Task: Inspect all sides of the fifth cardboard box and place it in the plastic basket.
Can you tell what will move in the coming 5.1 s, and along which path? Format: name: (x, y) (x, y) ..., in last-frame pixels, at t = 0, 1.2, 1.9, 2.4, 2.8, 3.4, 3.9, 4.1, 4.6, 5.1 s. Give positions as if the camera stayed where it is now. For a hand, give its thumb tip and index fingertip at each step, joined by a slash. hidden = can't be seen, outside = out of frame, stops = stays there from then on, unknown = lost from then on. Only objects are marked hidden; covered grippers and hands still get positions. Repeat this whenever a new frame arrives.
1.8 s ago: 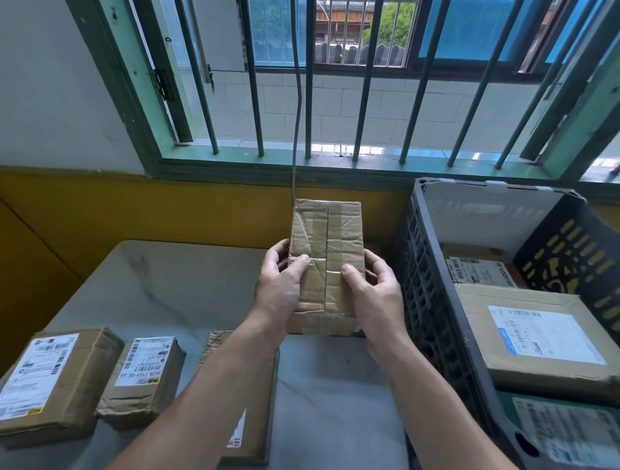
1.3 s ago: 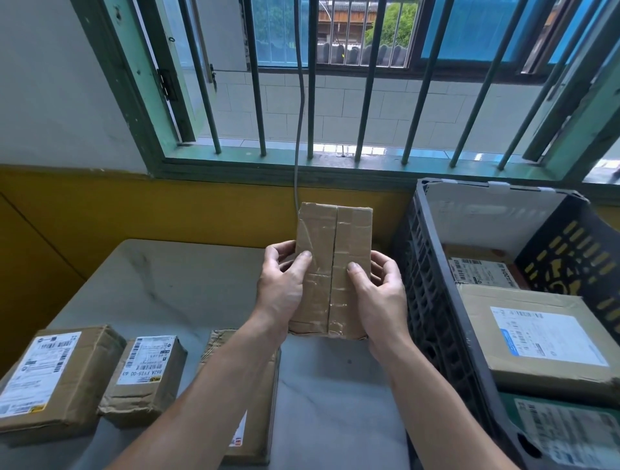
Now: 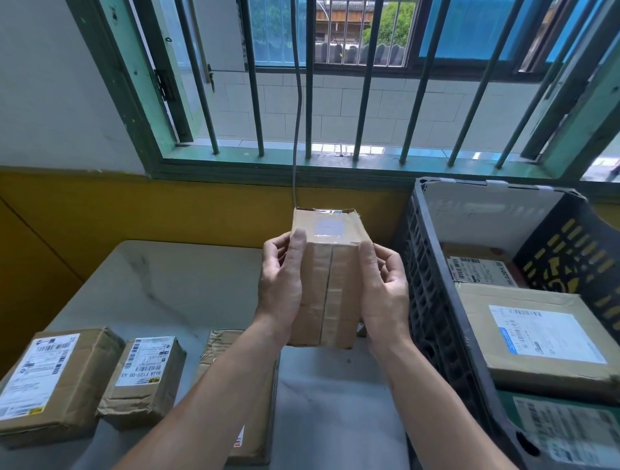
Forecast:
taped cardboard box with large and small white labels: (328, 275) (333, 266) (330, 279) (330, 268) (329, 264) (326, 255) (328, 256) (327, 254) (327, 257) (311, 259)
left hand: (302, 228)/(300, 232) (301, 244)/(297, 231) (302, 232)/(302, 234) (308, 251)/(299, 228) (311, 247)/(303, 233) (310, 243)/(279, 231) (304, 257)/(296, 249) (309, 253)/(290, 246) (285, 230)/(278, 242) (259, 234)/(250, 246)
right hand: (366, 243)/(362, 243) (356, 263)/(363, 258) (354, 260)/(362, 253) (356, 258)/(362, 247) (366, 260)/(364, 246) (379, 252)/(376, 242) (389, 244)/(377, 242) (359, 248)/(375, 243) (377, 253)/(372, 251) (370, 242)/(383, 241)

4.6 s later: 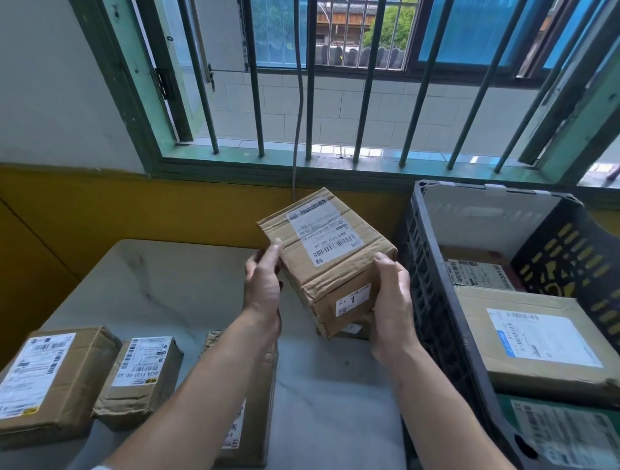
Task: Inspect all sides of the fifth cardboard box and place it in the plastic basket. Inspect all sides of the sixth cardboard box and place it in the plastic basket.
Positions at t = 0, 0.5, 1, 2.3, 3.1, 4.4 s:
taped cardboard box with large and small white labels: (327, 259) (311, 260) (308, 242) (546, 200) (495, 248) (485, 243)
left hand: (286, 231)/(278, 243) (260, 234)/(250, 247) (248, 235)/(250, 236) (479, 187)/(471, 189) (449, 241)/(433, 232) (495, 234)/(490, 219)
right hand: (377, 255)/(372, 253) (370, 244)/(383, 243) (346, 253)/(373, 228) (598, 205)/(604, 186) (553, 245)/(545, 238) (531, 232)/(522, 216)

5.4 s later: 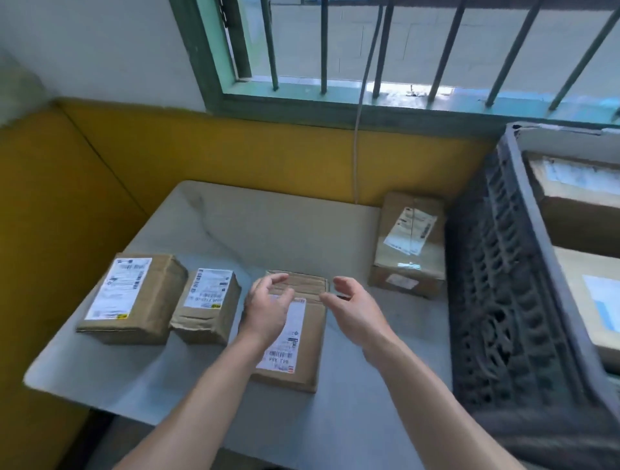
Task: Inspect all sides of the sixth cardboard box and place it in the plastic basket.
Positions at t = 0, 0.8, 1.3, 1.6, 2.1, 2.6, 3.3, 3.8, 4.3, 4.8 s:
flat creased cardboard box with white shipping label: (289, 331) (297, 318) (341, 277) (366, 258) (404, 241) (401, 235) (391, 244) (391, 250) (390, 257) (388, 252)
left hand: (293, 287)/(294, 277) (284, 300)/(286, 290) (319, 276)/(310, 238) (337, 257)/(335, 232) (379, 252)/(366, 217) (373, 234)/(365, 210) (372, 202)/(371, 201) (373, 194)/(373, 197) (378, 183)/(372, 196) (360, 185)/(378, 197)
right hand: (322, 293)/(330, 276) (320, 310)/(314, 297) (378, 274)/(375, 257) (387, 266)/(411, 232) (417, 254)/(445, 221) (421, 230)/(424, 218) (417, 226)/(412, 217) (423, 218)/(414, 211) (441, 206)/(419, 208) (447, 210)/(413, 210)

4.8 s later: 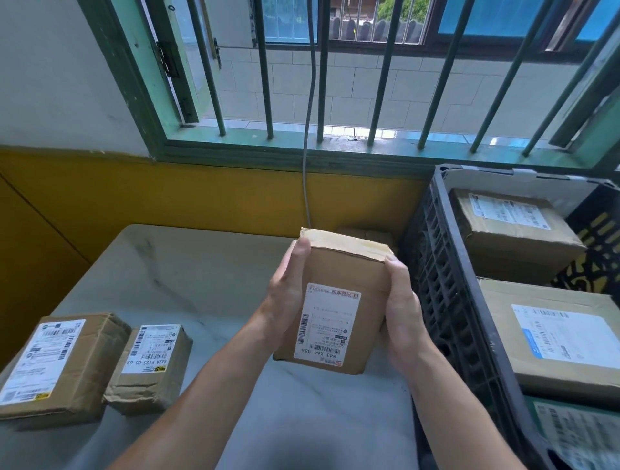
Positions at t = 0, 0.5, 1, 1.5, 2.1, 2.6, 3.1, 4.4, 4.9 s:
flat creased cardboard box with white shipping label: (335, 300) (330, 288) (316, 281) (315, 279) (316, 282) (320, 282) (321, 289) (328, 299) (327, 303)
left hand: (303, 236)/(324, 243) (295, 245)/(313, 234) (287, 250)/(283, 235) (280, 247)/(268, 228) (279, 257)/(301, 239) (290, 269)/(305, 248) (296, 290)/(302, 247) (303, 241)/(297, 239) (289, 226)/(293, 226)
right hand: (388, 254)/(358, 254) (375, 251)/(355, 244) (348, 259)/(342, 241) (333, 251)/(351, 232) (356, 247)/(353, 237) (348, 268)/(344, 246) (347, 282)/(342, 256) (354, 259)/(357, 241) (357, 259)/(362, 235)

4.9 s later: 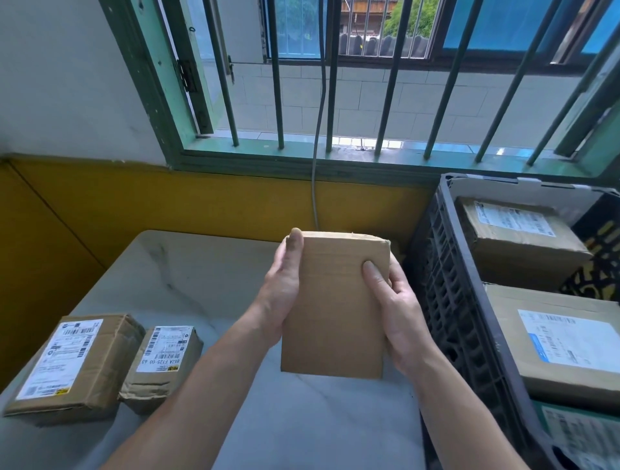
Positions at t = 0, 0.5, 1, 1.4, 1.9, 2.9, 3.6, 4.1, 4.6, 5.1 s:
flat creased cardboard box with white shipping label: (336, 303) (336, 294) (332, 296) (330, 296) (325, 299) (328, 286) (327, 272) (334, 284) (334, 284) (339, 277)
left hand: (301, 229)/(303, 231) (310, 253)/(298, 223) (303, 250)/(311, 232) (294, 242)/(312, 231) (312, 249)/(292, 215) (331, 266)/(312, 236) (324, 257)/(323, 249) (335, 245)/(315, 235) (324, 237)/(313, 226) (325, 245)/(321, 231)
right hand: (365, 261)/(370, 240) (373, 264)/(359, 250) (354, 270)/(354, 272) (349, 274)/(340, 269) (337, 271)/(324, 265) (341, 286)/(328, 259) (339, 282)/(334, 253) (337, 280)/(335, 257) (341, 270)/(337, 252) (362, 251)/(342, 250)

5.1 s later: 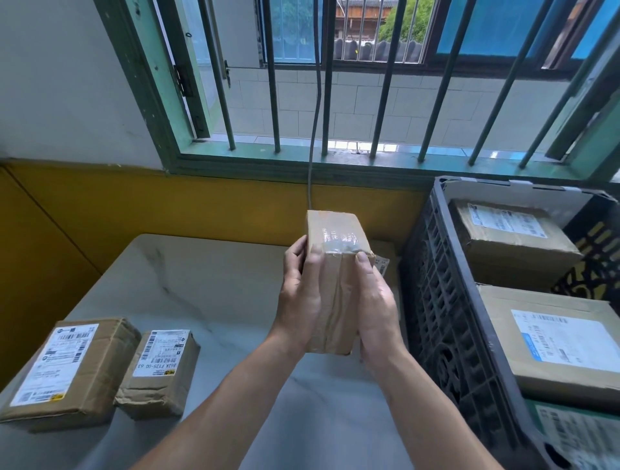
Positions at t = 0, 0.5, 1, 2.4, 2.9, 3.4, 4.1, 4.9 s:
flat creased cardboard box with white shipping label: (335, 279) (338, 261) (335, 264) (332, 267) (329, 270) (330, 288) (323, 278) (326, 266)
left hand: (321, 247)/(317, 234) (327, 264)/(317, 235) (320, 257)/(311, 233) (323, 277)/(311, 244) (311, 265)/(304, 255) (312, 262)/(307, 258) (307, 248)/(301, 256) (313, 257)/(286, 257)
right hand: (357, 253)/(338, 252) (357, 257)/(340, 252) (345, 265)/(341, 250) (347, 276)/(350, 261) (348, 275)/(350, 267) (348, 275)/(352, 267) (336, 279)/(344, 256) (340, 278)/(343, 253)

